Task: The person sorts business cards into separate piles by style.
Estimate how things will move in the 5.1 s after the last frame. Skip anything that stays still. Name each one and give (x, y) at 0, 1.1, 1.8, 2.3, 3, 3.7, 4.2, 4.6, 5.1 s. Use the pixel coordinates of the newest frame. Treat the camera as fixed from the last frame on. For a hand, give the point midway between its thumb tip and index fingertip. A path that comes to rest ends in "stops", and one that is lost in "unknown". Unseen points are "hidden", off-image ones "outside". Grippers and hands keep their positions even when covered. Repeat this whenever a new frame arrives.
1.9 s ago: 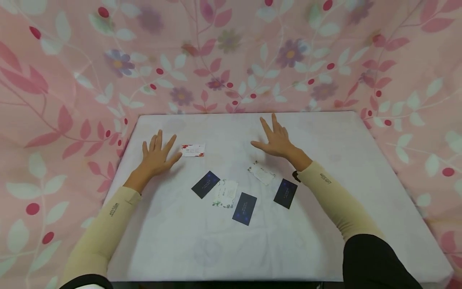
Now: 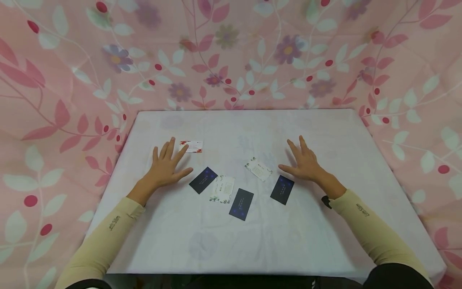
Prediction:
white business card with green leaf pattern: (258, 169) (258, 169) (259, 169) (259, 169) (258, 166) (256, 159) (252, 159) (247, 157) (238, 149)
left hand: (187, 158) (241, 160) (250, 165) (250, 166) (248, 164) (245, 159) (241, 159) (237, 157) (227, 150)

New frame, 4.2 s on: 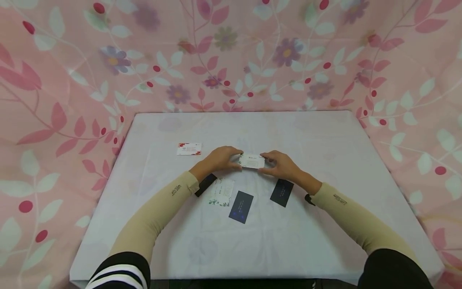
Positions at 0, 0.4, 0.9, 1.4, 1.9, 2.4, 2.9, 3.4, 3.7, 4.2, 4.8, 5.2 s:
white business card with green leaf pattern: (252, 161) (247, 159) (237, 151) (228, 148) stops
left hand: (241, 161) (237, 159) (227, 152) (217, 149) (216, 149) (216, 149) (216, 149) (216, 150) (216, 149) (217, 146) (217, 163) (218, 184)
right hand: (258, 164) (254, 161) (243, 152) (234, 148) (231, 149) (232, 148) (232, 148) (232, 148) (232, 148) (233, 147) (235, 158) (232, 172)

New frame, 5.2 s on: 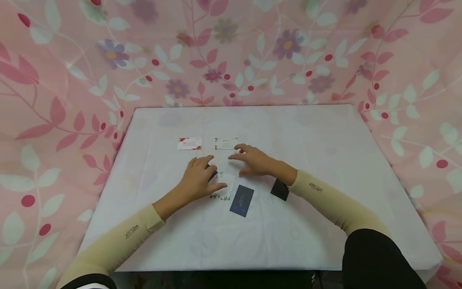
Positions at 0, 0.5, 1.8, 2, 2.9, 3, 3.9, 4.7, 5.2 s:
white business card with green leaf pattern: (226, 183) (226, 183) (229, 179) (229, 177) (226, 171) (227, 170) (227, 147) (227, 142) (227, 144)
left hand: (218, 179) (222, 196) (218, 183) (218, 182) (215, 174) (215, 172) (216, 147) stops
right hand: (232, 167) (227, 180) (237, 178) (235, 177) (234, 172) (235, 171) (233, 148) (233, 143) (233, 144)

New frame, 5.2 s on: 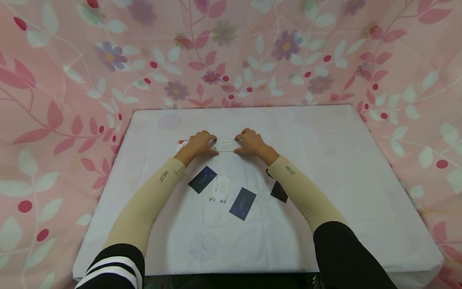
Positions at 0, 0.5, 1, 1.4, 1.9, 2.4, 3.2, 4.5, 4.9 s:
left hand: (216, 146) (216, 146) (217, 145) (218, 139) (220, 156) (211, 169) (214, 183) (211, 189) (211, 184)
right hand: (233, 145) (234, 146) (234, 145) (235, 143) (234, 145) (232, 153) (225, 171) (227, 183) (228, 180)

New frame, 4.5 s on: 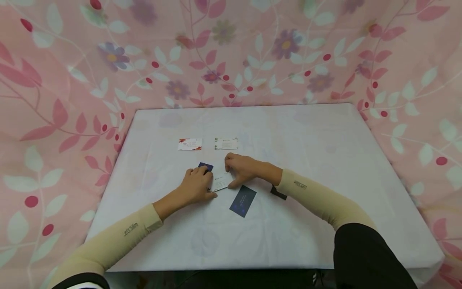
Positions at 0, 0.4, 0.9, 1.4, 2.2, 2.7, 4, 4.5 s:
white business card with green leaf pattern: (221, 181) (221, 178) (221, 171) (223, 161) (226, 144) stops
left hand: (212, 187) (212, 182) (212, 175) (213, 163) (217, 145) stops
right hand: (227, 180) (228, 178) (228, 172) (230, 163) (232, 144) stops

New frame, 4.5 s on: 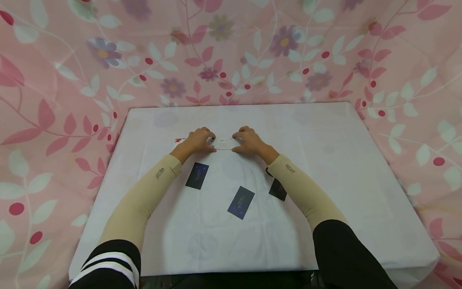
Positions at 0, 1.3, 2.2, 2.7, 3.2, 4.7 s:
left hand: (214, 144) (214, 140) (176, 136) unknown
right hand: (230, 143) (231, 142) (267, 134) (281, 140) (274, 144) (207, 164)

